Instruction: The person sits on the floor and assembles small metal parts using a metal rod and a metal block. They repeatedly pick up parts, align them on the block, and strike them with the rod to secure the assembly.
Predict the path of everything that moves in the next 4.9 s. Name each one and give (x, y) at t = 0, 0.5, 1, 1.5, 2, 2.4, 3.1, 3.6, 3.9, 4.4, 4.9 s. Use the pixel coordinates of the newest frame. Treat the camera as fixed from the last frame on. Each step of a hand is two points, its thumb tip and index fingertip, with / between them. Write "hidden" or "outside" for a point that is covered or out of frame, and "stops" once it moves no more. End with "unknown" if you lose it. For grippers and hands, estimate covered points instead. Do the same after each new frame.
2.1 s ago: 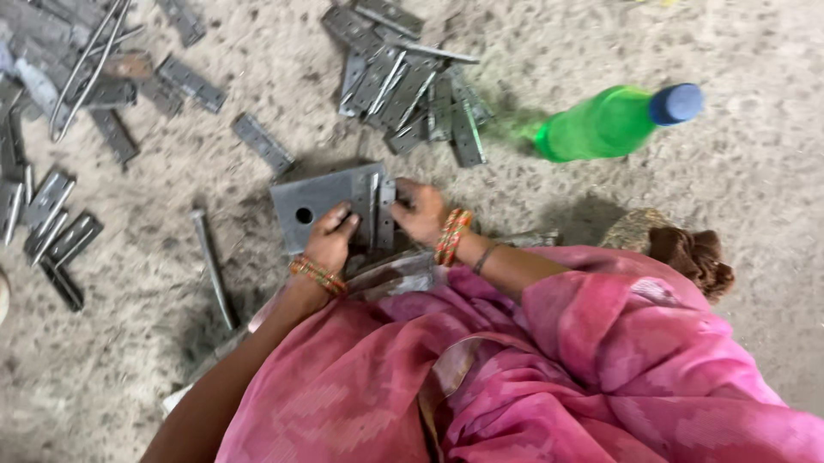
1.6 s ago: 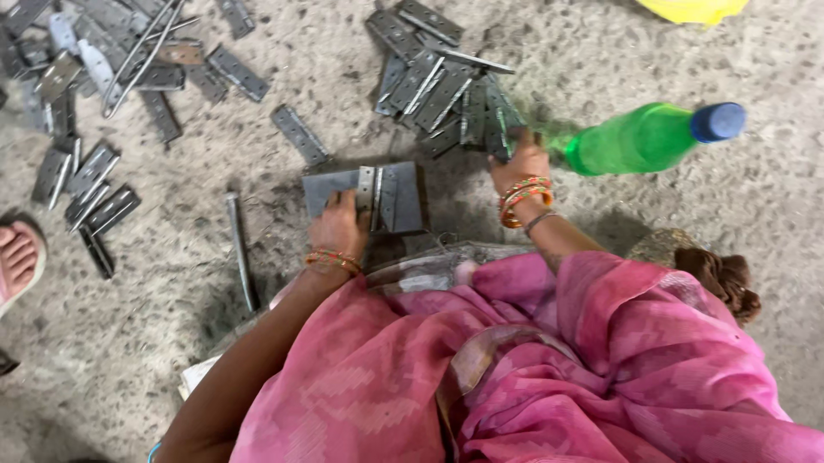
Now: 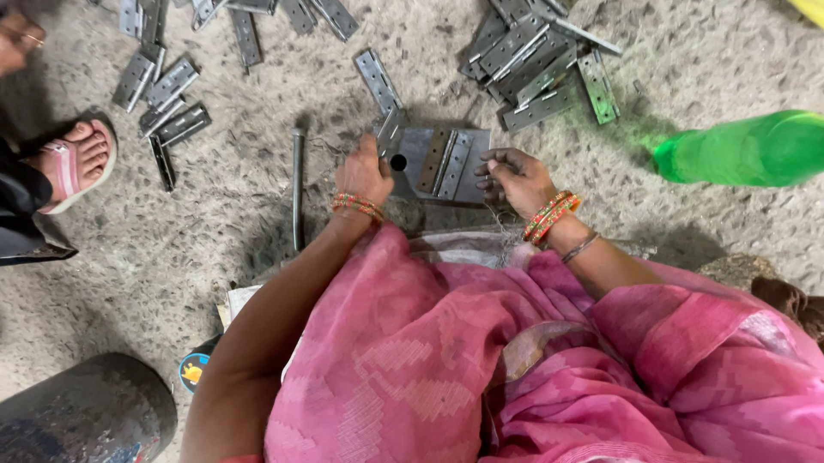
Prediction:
long steel rod with bolt head: (297, 190) (297, 190) (297, 190) (297, 190) (297, 190) (297, 190) (303, 170) (361, 78) (446, 159) (442, 83) (439, 161)
steel hinge: (445, 163) (445, 163) (445, 163) (445, 163) (436, 149) (379, 148) (384, 156) stops
steel hinge: (389, 134) (488, 148) (481, 156) (498, 164) (523, 150) (519, 142) (470, 149) (473, 154) (471, 152) (472, 147) (478, 148)
left hand: (384, 161)/(373, 144) (474, 181)/(474, 165) (467, 180)/(471, 163) (457, 199)/(469, 167) (447, 201)/(466, 173) (410, 185)/(413, 152) (310, 200)/(299, 192) (374, 137)/(370, 128) (444, 180)/(434, 170) (429, 159)/(424, 154) (434, 185)/(420, 200)
right hand: (492, 163)/(484, 159) (489, 152)/(493, 142) (485, 162)/(492, 142) (496, 165)/(496, 157) (523, 132)/(533, 132) (511, 140)/(536, 126) (482, 153)/(484, 124) (497, 156)/(503, 149) (493, 156)/(498, 148) (494, 155)/(498, 147) (493, 161)/(500, 153)

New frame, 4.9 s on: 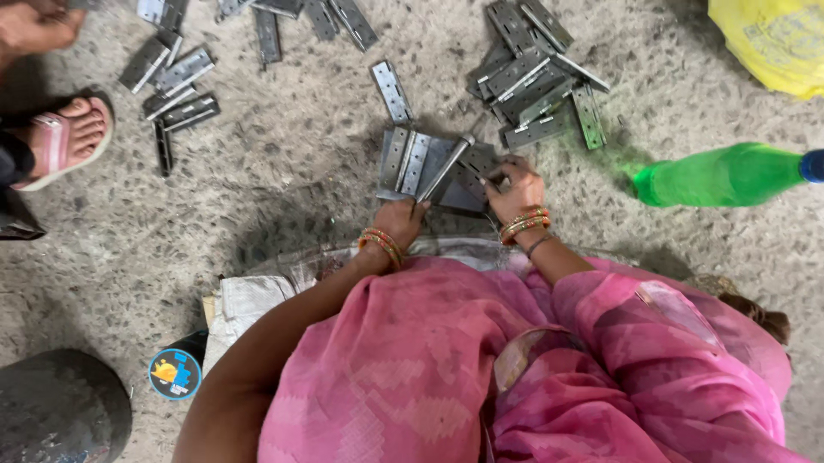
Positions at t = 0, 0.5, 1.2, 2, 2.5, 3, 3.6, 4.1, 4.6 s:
long steel rod with bolt head: (442, 174) (431, 187) (442, 187) (317, 158) (321, 168) (326, 163) (319, 185) stops
steel hinge: (479, 165) (481, 175) (489, 174) (446, 164) (415, 160) stops
steel hinge: (546, 102) (546, 102) (546, 102) (546, 102) (546, 102) (541, 110) (492, 129) (474, 114) (467, 166)
left hand: (430, 200)/(415, 213) (410, 214)/(394, 220) (425, 212)/(409, 218) (315, 187)/(304, 190) (315, 208)/(294, 196) (339, 193)/(322, 187) (425, 182)/(409, 163) (481, 153)/(473, 135) (464, 192)/(466, 199)
right hand: (487, 181)/(494, 175) (493, 189)/(510, 184) (491, 191)/(510, 189) (458, 171)/(469, 165) (443, 170)/(456, 168) (553, 127)/(542, 93) (490, 141)/(499, 138) (517, 152)/(521, 146) (491, 176)/(488, 173)

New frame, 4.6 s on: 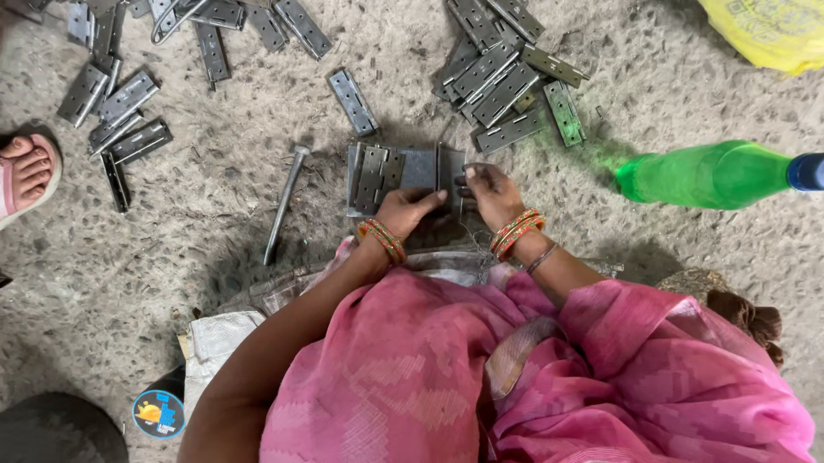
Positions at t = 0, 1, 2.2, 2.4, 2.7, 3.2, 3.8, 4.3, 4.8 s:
steel hinge: (439, 170) (450, 176) (377, 169) (378, 166) (373, 163) (376, 177) stops
steel hinge: (509, 131) (509, 131) (507, 131) (512, 135) (491, 143) (427, 151) (444, 168) stops
left hand: (440, 194)/(444, 199) (442, 193)/(440, 200) (393, 210)/(375, 180) (396, 202)/(378, 177) (414, 197)/(415, 157) (430, 176)/(423, 171) (429, 200)/(423, 181) (454, 194)/(441, 175) (428, 187)/(419, 161)
right hand: (468, 173)/(466, 169) (466, 171)/(465, 168) (514, 147)/(516, 111) (515, 151)/(535, 119) (491, 143)/(497, 127) (504, 100)/(491, 110) (462, 160)/(467, 158) (457, 155)/(457, 142) (473, 157)/(467, 148)

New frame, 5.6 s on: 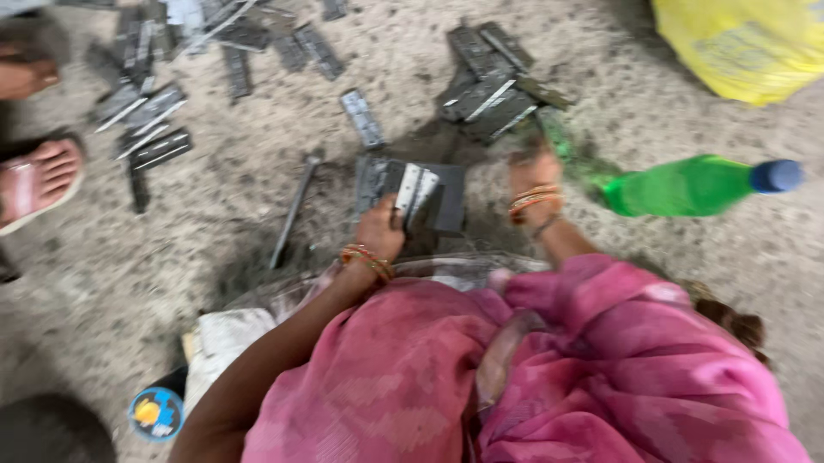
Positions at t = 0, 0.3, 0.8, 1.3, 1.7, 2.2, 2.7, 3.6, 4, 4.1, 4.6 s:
steel hinge: (415, 193) (392, 187) (402, 196) (410, 197) (398, 189) (398, 189) (398, 189) hidden hidden hidden hidden
steel hinge: (556, 134) (550, 130) (541, 138) (468, 153) (440, 196) (447, 115) (453, 190) (436, 209) (421, 206) (421, 211) (436, 201)
left hand: (397, 213)/(398, 197) (381, 207)/(379, 188) (384, 211)/(370, 196) (414, 198)/(414, 159) (430, 215)/(421, 203) (441, 157)/(437, 126) (453, 202)/(444, 188) (427, 224)/(416, 214) (408, 226)/(400, 210) (404, 231)/(398, 219) (424, 207)/(425, 206)
right hand: (514, 147)/(532, 131) (538, 151)/(560, 121) (525, 151)/(545, 145) (482, 163)/(474, 158) (472, 164)/(470, 165) (485, 161)/(488, 150) (459, 163)/(460, 168) (450, 192)/(453, 189) (429, 201)/(426, 183) (425, 205)/(423, 183) (443, 197)/(441, 181)

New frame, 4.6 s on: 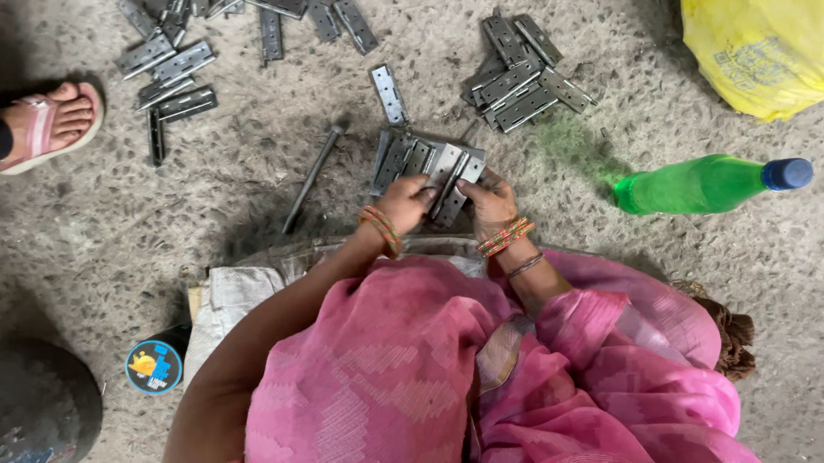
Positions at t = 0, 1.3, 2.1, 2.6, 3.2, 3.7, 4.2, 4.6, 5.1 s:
long steel rod with bolt head: (313, 180) (313, 180) (313, 180) (313, 180) (313, 180) (319, 167) (347, 106) (430, 170) (439, 151)
steel hinge: (452, 184) (416, 171) hidden hidden hidden hidden hidden hidden hidden
stack of steel hinges: hidden (408, 168) (473, 179) (461, 152) (452, 167) (451, 163) stops
left hand: (437, 191)/(437, 191) (409, 183)/(366, 149) (465, 207)/(446, 168) (449, 170)/(436, 126) (414, 178)/(408, 135) (303, 209)/(291, 200) (328, 148)/(321, 156) (400, 197)/(395, 188) (411, 199)/(403, 185)
right hand: (458, 182)/(457, 167) (479, 175)/(499, 167) (471, 180)/(482, 179) (449, 170)/(478, 141) (437, 179)/(446, 147) (438, 175)/(449, 144) (427, 172)/(439, 143) stops

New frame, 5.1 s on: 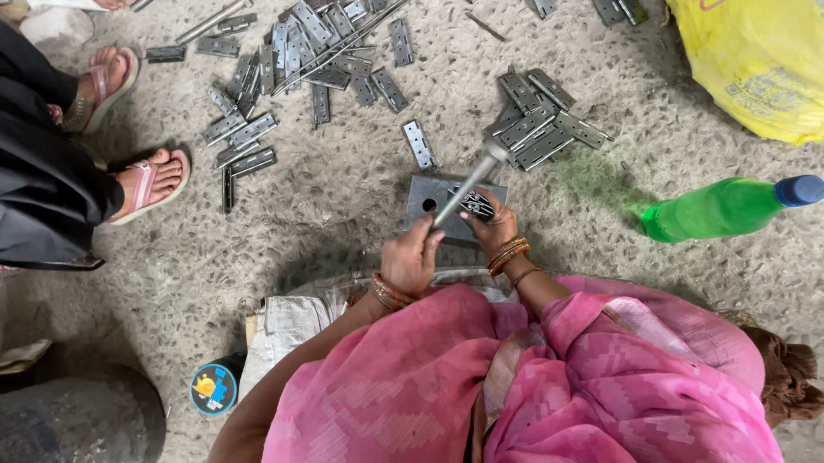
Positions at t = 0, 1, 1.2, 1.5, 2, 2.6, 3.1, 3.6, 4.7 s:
long steel rod with bolt head: (463, 190) (465, 200) (464, 210) (472, 219) (463, 214) (434, 196) (362, 204) (356, 213) (356, 213)
stack of steel hinges: (474, 203) (475, 204) (474, 201) (474, 201) (476, 200) (476, 199) (484, 193) (476, 214) (142, 239)
left hand: (441, 236)/(435, 224) (442, 237)/(438, 226) (445, 239)/(440, 224) (450, 246)/(445, 232) (438, 241)/(437, 225) (420, 224)/(415, 213) (352, 230)/(349, 226) (465, 227)/(443, 198) (175, 259)/(152, 227)
right hand: (458, 211)/(466, 188) (461, 212)/(470, 188) (462, 211)/(468, 188) (463, 210)/(470, 188) (465, 210)/(471, 184) (465, 207)/(474, 183) (477, 196)/(485, 178) (479, 201)/(479, 198) (441, 208)/(432, 184)

